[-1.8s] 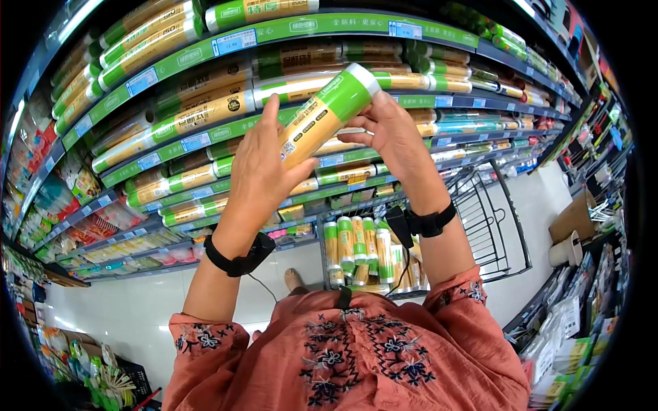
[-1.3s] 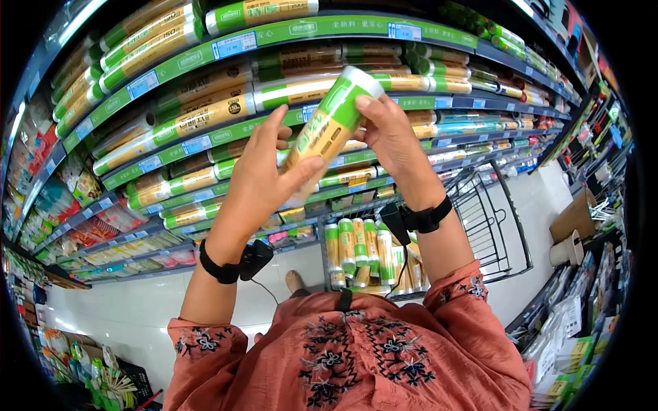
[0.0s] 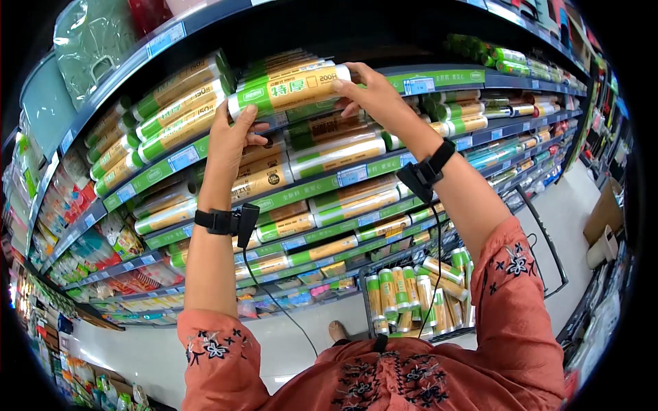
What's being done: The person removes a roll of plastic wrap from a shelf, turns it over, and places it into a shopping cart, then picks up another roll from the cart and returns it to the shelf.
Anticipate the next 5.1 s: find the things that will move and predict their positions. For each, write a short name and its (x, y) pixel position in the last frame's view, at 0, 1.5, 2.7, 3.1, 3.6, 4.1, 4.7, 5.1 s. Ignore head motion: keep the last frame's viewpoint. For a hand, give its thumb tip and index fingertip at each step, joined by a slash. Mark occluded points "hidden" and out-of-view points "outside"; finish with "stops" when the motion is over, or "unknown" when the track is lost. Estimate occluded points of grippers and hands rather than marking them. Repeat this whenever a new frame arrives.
left hand: (252, 103)/(245, 98) (262, 99)/(243, 82) (259, 92)/(244, 79) (258, 100)/(238, 86) (261, 104)/(242, 85) (296, 152)/(276, 126) (376, 298)/(370, 291) (376, 306)/(368, 301)
right hand: (334, 82)/(342, 69) (323, 76)/(332, 59) (328, 74)/(333, 71) (333, 80)/(336, 70) (333, 78)/(334, 69) (376, 112)/(375, 97) (458, 295)/(461, 292) (426, 314)/(432, 310)

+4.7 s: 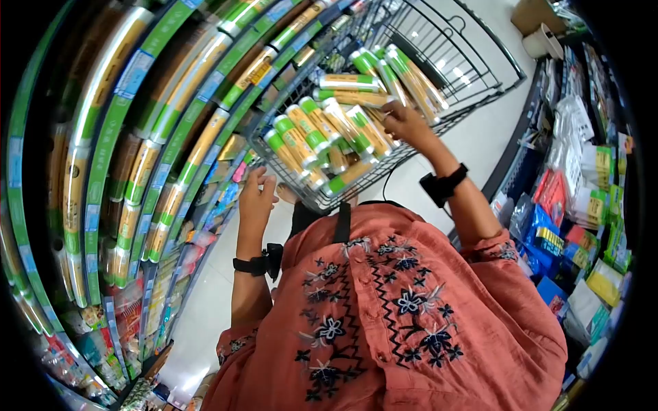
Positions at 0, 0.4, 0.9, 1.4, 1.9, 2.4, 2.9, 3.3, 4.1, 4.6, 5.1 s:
green and yellow plastic wrap roll: (344, 124) (344, 124) (342, 120) (349, 111) (317, 123) (278, 124) (269, 125) (262, 108) (250, 117) (238, 128) (214, 140)
left hand: (273, 177)/(264, 169) (279, 187)/(269, 182) (256, 199)/(249, 195) (266, 179)/(259, 171) (231, 132)/(246, 116) (210, 149)/(229, 138) (193, 146)/(218, 135) (206, 95)/(209, 81) (203, 175)/(191, 144) (183, 181)/(177, 157) (169, 193)/(162, 174)
right hand: (381, 119)/(383, 110) (355, 145)/(361, 136) (351, 149)/(359, 139) (356, 115)/(361, 123) (376, 104)/(355, 131) (344, 88)/(325, 100) (335, 93)/(318, 111) (289, 149)/(268, 132) (323, 61)/(303, 54) (311, 75)/(296, 68) (278, 84)/(271, 78)

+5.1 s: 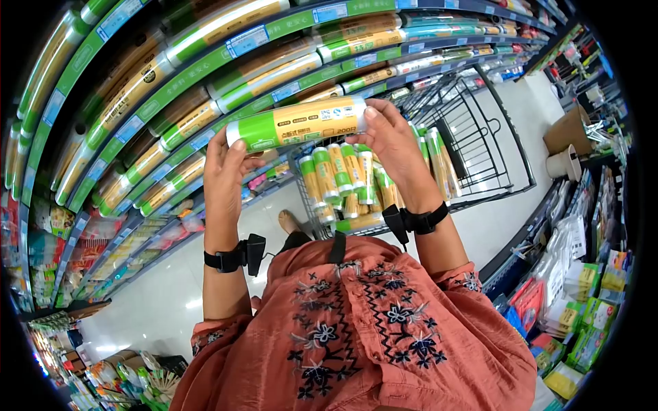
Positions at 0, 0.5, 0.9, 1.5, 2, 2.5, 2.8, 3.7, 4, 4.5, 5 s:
green and yellow plastic wrap roll: (296, 124) (278, 108) (249, 65) (187, 25) outside hidden hidden hidden hidden hidden hidden
left hand: (239, 141)/(234, 126) (211, 134)/(205, 122) (169, 108)/(171, 94) (108, 94)/(118, 75) (71, 51)/(83, 36) unknown
right hand: (370, 109)/(360, 105) (356, 94)/(344, 89) (346, 51)/(333, 43) outside outside unknown

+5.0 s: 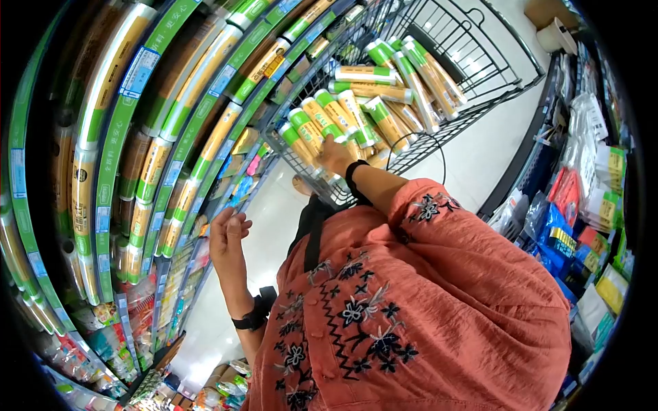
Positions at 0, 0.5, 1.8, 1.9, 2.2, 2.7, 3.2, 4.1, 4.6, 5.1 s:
green and yellow plastic wrap roll: (309, 133) (318, 126) (272, 139) (268, 140) (255, 143) (229, 154) (193, 173) (88, 183) hidden hidden
left hand: (232, 220)/(231, 210) (249, 175)/(249, 166) (199, 193)/(195, 166) (197, 195)/(194, 169) (188, 204)/(189, 183) (172, 224)/(172, 204) (148, 250)/(149, 223) (82, 277)/(80, 249) unknown
right hand: (316, 159)/(328, 143) (343, 121)/(343, 132) (356, 115)/(326, 75) (354, 116)/(322, 75) (340, 115)/(315, 70) (308, 112)/(291, 84) (258, 118)/(243, 98) (84, 125)/(104, 87) unknown

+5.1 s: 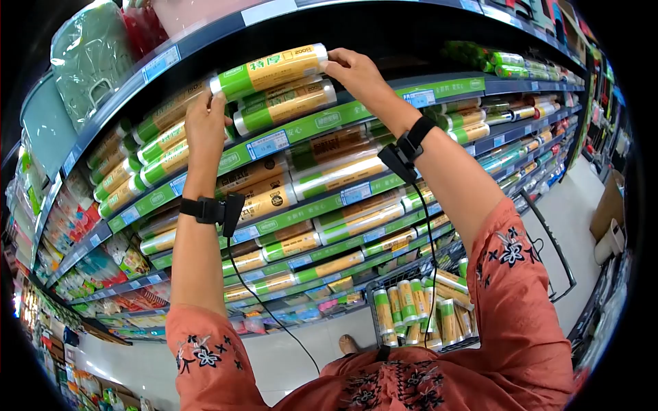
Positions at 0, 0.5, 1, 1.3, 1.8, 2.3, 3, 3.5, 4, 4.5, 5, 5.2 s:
green and yellow plastic wrap roll: (269, 72) (274, 75) (277, 71) (282, 72) (285, 71) (289, 73) hidden hidden hidden hidden hidden hidden
green and yellow plastic wrap roll: (407, 302) (407, 302) (407, 302) (407, 302) (407, 302) (407, 302) (407, 302) (409, 297) (420, 295) (437, 291) (427, 291) (424, 290)
left hand: (217, 92)/(217, 91) (241, 87)/(230, 87) (286, 70)/(267, 66) (300, 96)/(284, 82) (288, 68)/(273, 76) (284, 62)/(270, 55) (376, 296)/(373, 287) (373, 302)/(365, 296) (375, 302)/(371, 298) (398, 273)/(395, 270) (389, 276)/(393, 283) (384, 275)/(388, 282)
right hand: (324, 65)/(323, 61) (316, 70)/(318, 64) (331, 71)/(332, 60) (378, 111)/(374, 100) (437, 210)/(433, 201) (462, 241)/(459, 235) (448, 305)/(452, 302) (404, 318)/(416, 312) (427, 296)/(421, 307) (468, 295)/(459, 301) (469, 279)/(452, 293) (467, 274)/(452, 288)

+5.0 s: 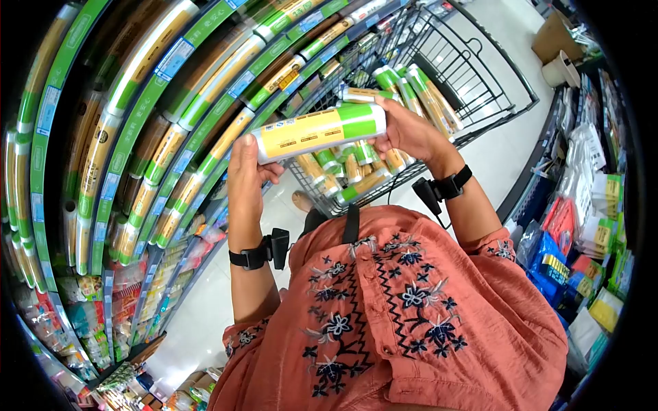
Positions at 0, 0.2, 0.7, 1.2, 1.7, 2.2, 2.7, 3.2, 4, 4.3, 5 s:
green and yellow plastic wrap roll: (319, 130) (312, 131) (276, 128) (252, 143) (242, 165) (202, 155) (141, 169) (131, 176) (103, 178) (108, 173) (124, 197)
left hand: (247, 136)/(266, 138) (238, 140)/(258, 141) (203, 160)/(209, 138) (191, 186)/(183, 159) (169, 204)/(187, 173) (139, 189)/(150, 161) (99, 204)/(107, 177) (94, 212)/(105, 185) (60, 187)/(71, 157) (73, 181)/(88, 144) (112, 235)/(112, 171)
right hand: (379, 95)/(362, 120) (372, 88)/(358, 113) (346, 95)/(328, 91) (320, 121)/(302, 90) (311, 147)/(273, 102) (275, 142)/(235, 91) (175, 155)/(168, 102) (152, 160)/(155, 115) (148, 223)/(159, 187) (141, 230)/(149, 194) (108, 167)/(131, 124)

